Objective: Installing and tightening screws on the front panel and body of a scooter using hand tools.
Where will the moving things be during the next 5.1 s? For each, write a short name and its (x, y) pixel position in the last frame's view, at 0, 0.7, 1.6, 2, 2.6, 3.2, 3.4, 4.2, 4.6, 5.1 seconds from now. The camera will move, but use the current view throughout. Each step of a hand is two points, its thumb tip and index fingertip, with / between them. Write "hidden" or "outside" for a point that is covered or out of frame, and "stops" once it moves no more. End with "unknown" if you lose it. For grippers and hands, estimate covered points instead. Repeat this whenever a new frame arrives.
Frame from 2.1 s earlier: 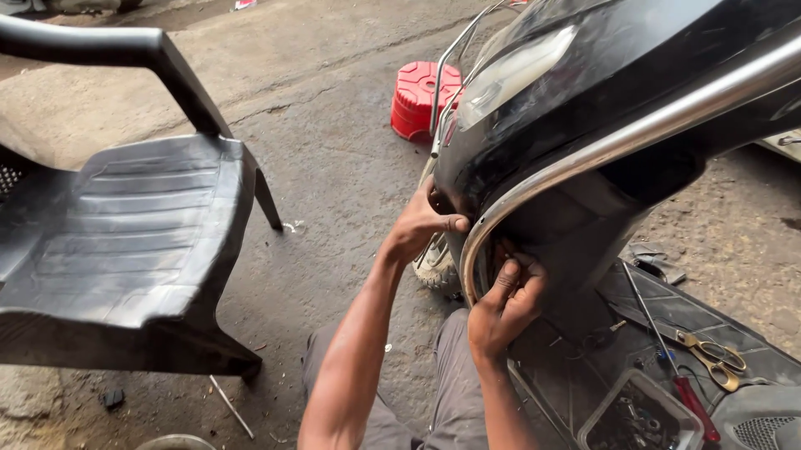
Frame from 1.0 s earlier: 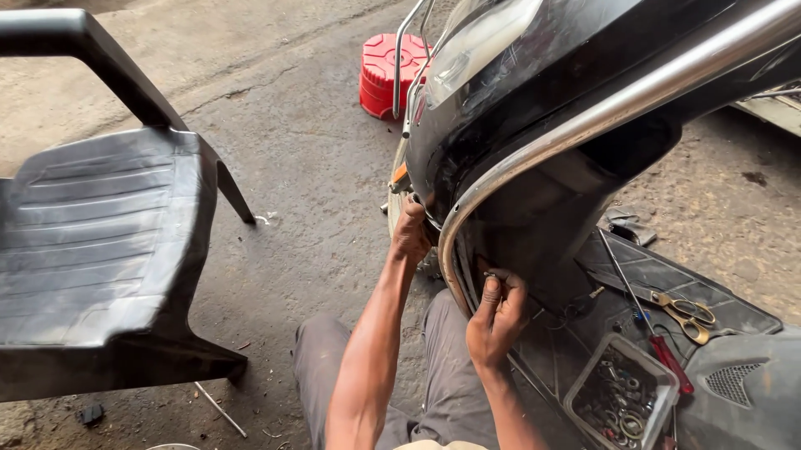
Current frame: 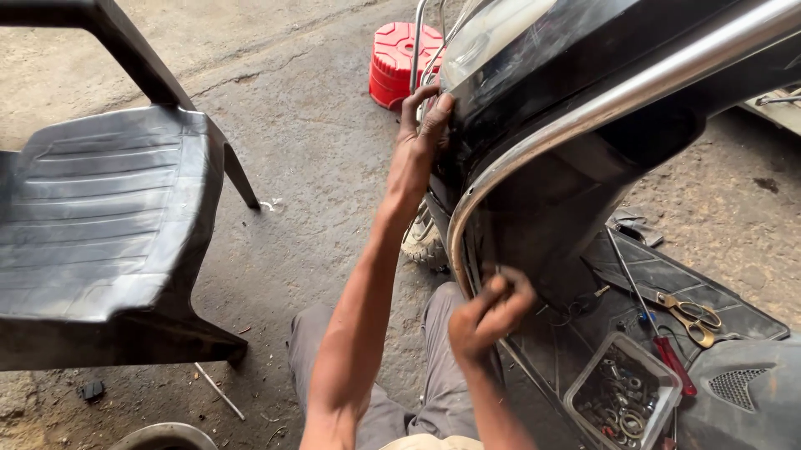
small metal screw: (497, 269) hidden hidden hidden (449, 278) (452, 328) (459, 306) (489, 213) (493, 211) (498, 208)
left hand: (442, 104)/(440, 84) (567, 118)/outside (509, 124)/(463, 65) (448, 189)/(444, 170) (431, 185)/(436, 168) (434, 155)/(437, 123) (431, 161)/(438, 131) (444, 196)/(438, 132) (442, 202)/(435, 126) (453, 202)/(398, 112)
right hand: (495, 273)/(498, 267) (445, 249)/(444, 244) (442, 256)/(435, 254) (443, 250)/(434, 249) (450, 278)/(446, 282) (460, 316)/(450, 337) (522, 297)/(505, 309) (492, 216)/(488, 214) (495, 215)/(489, 218) (494, 197)/(505, 187)

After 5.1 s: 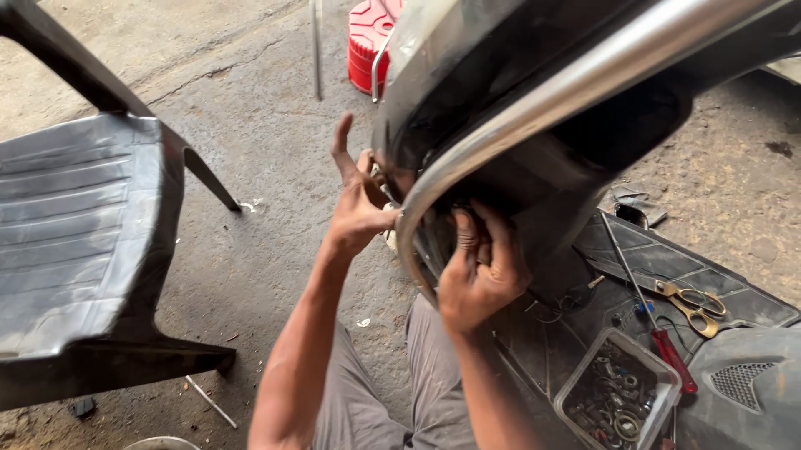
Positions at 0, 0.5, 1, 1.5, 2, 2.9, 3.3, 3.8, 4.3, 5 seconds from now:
long red-handled screwdriver: (646, 307) (646, 307) (646, 307) (646, 307) (646, 307) (646, 307) (646, 307) (627, 298) (606, 305) (551, 322)
small metal screw: (467, 224) (471, 223) (438, 194) hidden hidden hidden hidden hidden hidden hidden
left hand: (418, 220)/(356, 118) (425, 221)/(366, 80) (411, 175)/(382, 113) (407, 147)/(365, 108) (397, 179)/(375, 145) (404, 149)/(380, 103) (388, 170)/(348, 141) (420, 155)/(381, 82) (424, 166)/(377, 85) (392, 144)/(386, 93)
right hand: (462, 212)/(472, 200) (477, 231)/(485, 216) (442, 207)/(456, 191) (417, 155)/(435, 133) (422, 159)/(436, 138) (414, 144)/(420, 132) (482, 230)/(491, 203) (638, 334)/(649, 319) unknown

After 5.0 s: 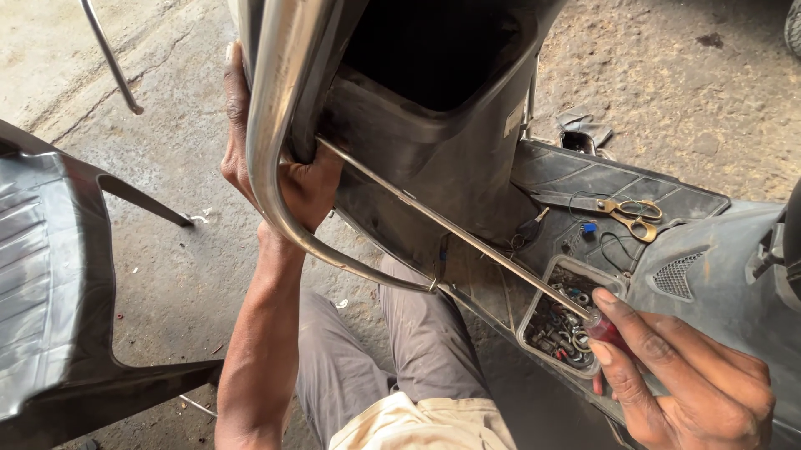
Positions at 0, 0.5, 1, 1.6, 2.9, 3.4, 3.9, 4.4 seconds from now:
long red-handled screwdriver: (507, 262) (508, 261) (504, 262) (510, 259) (533, 250) (531, 251) (522, 278) (538, 257)
left hand: (300, 120)/(272, 65) (321, 115)/(271, 63) (314, 111)/(264, 60) (324, 111)/(272, 62) (346, 119)/(303, 113) (340, 116)/(300, 112) (337, 115)/(297, 101) (322, 119)/(254, 62)
right hand: (601, 339)/(604, 293) (599, 337)/(604, 290) (599, 339)/(605, 294) (625, 350)/(622, 297) (616, 354)/(646, 312) (627, 336)/(651, 302) (613, 336)/(642, 306) (633, 345)/(637, 312)

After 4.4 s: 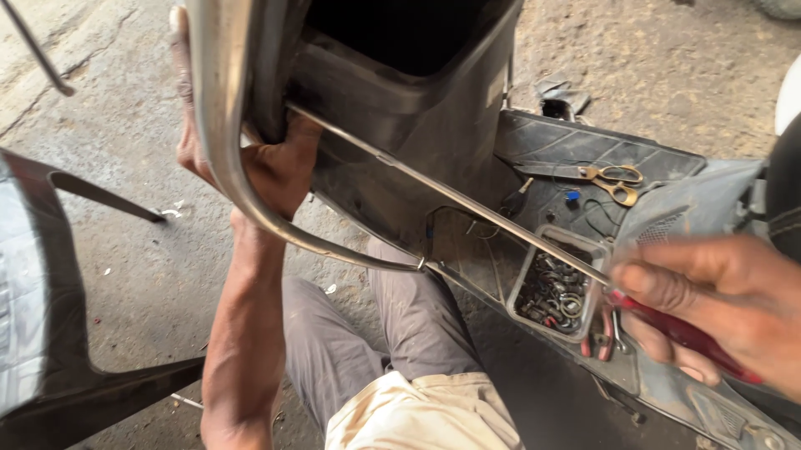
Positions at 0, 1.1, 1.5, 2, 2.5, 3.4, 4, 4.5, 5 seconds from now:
long red-handled screwdriver: (523, 234) (536, 219) (529, 231) (528, 219) (527, 229) (510, 220) (507, 214) (532, 229) (528, 234)
left hand: (297, 101)/(220, 42) (305, 110)/(202, 37) (314, 124)/(186, 34) (306, 111)/(176, 27) (304, 100)/(183, 28) (318, 118)/(192, 41) (314, 121)/(191, 33) (320, 124)/(195, 26) (289, 127)/(218, 49)
right hand: (618, 312)/(620, 280) (649, 263)/(652, 259) (658, 271)/(664, 264) (659, 272)/(664, 272) (639, 271)/(650, 270) (608, 291)/(623, 259) (597, 289)/(610, 279) (657, 297)/(628, 273) (657, 316)/(623, 273)

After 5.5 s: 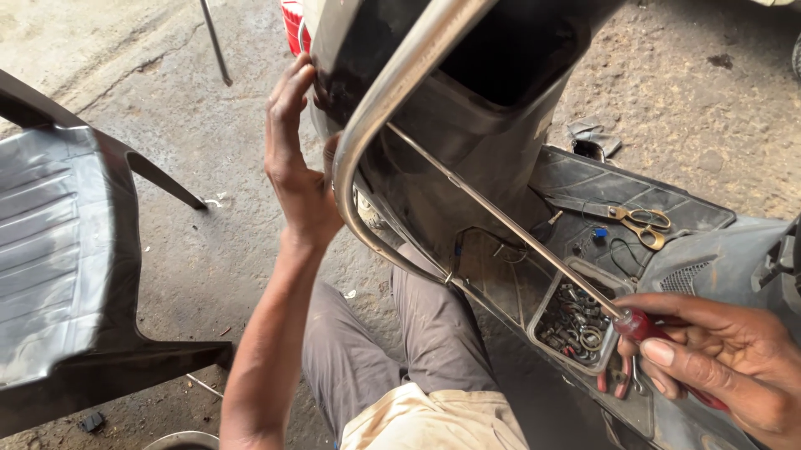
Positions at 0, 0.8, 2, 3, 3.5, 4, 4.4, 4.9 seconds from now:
long red-handled screwdriver: (551, 257) (553, 255) (573, 256) (559, 254) (557, 256) (559, 249) (566, 246) (572, 248)
left hand: (352, 123)/(309, 81) (346, 128)/(291, 90) (346, 127)/(291, 97) (340, 133)/(292, 94) (340, 134)/(293, 93) (339, 132)/(294, 95) (389, 173)/(301, 48) (399, 158)/(297, 45)
right hand: (660, 350)/(628, 307) (668, 351)/(637, 308) (673, 346)/(658, 323) (650, 320)/(650, 312) (617, 328)/(626, 325) (629, 325)/(645, 306) (650, 314)/(652, 301) (649, 314)/(651, 309)

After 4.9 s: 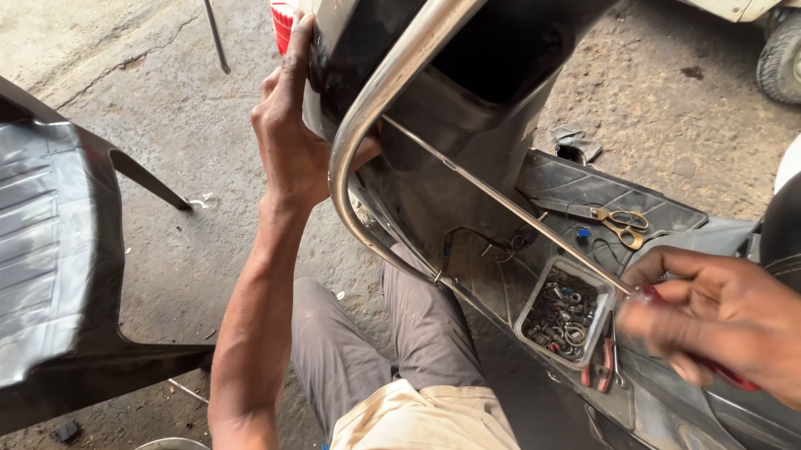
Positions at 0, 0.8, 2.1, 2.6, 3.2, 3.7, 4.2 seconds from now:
long red-handled screwdriver: (561, 243) (551, 222) (553, 224) (560, 214) (549, 226) (562, 232) (553, 212)
left hand: (397, 149)/(302, 32) (391, 141)/(299, 34) (394, 139)/(302, 34) (396, 137)/(302, 35) (395, 133)/(300, 34) (374, 144)/(306, 68) (354, 136)/(283, 98)
right hand: (634, 304)/(635, 301) (637, 286)/(656, 270) (622, 299)/(648, 283) (624, 279)/(657, 266) (653, 259)/(662, 276) (656, 297)/(644, 289) (658, 293)/(670, 253)

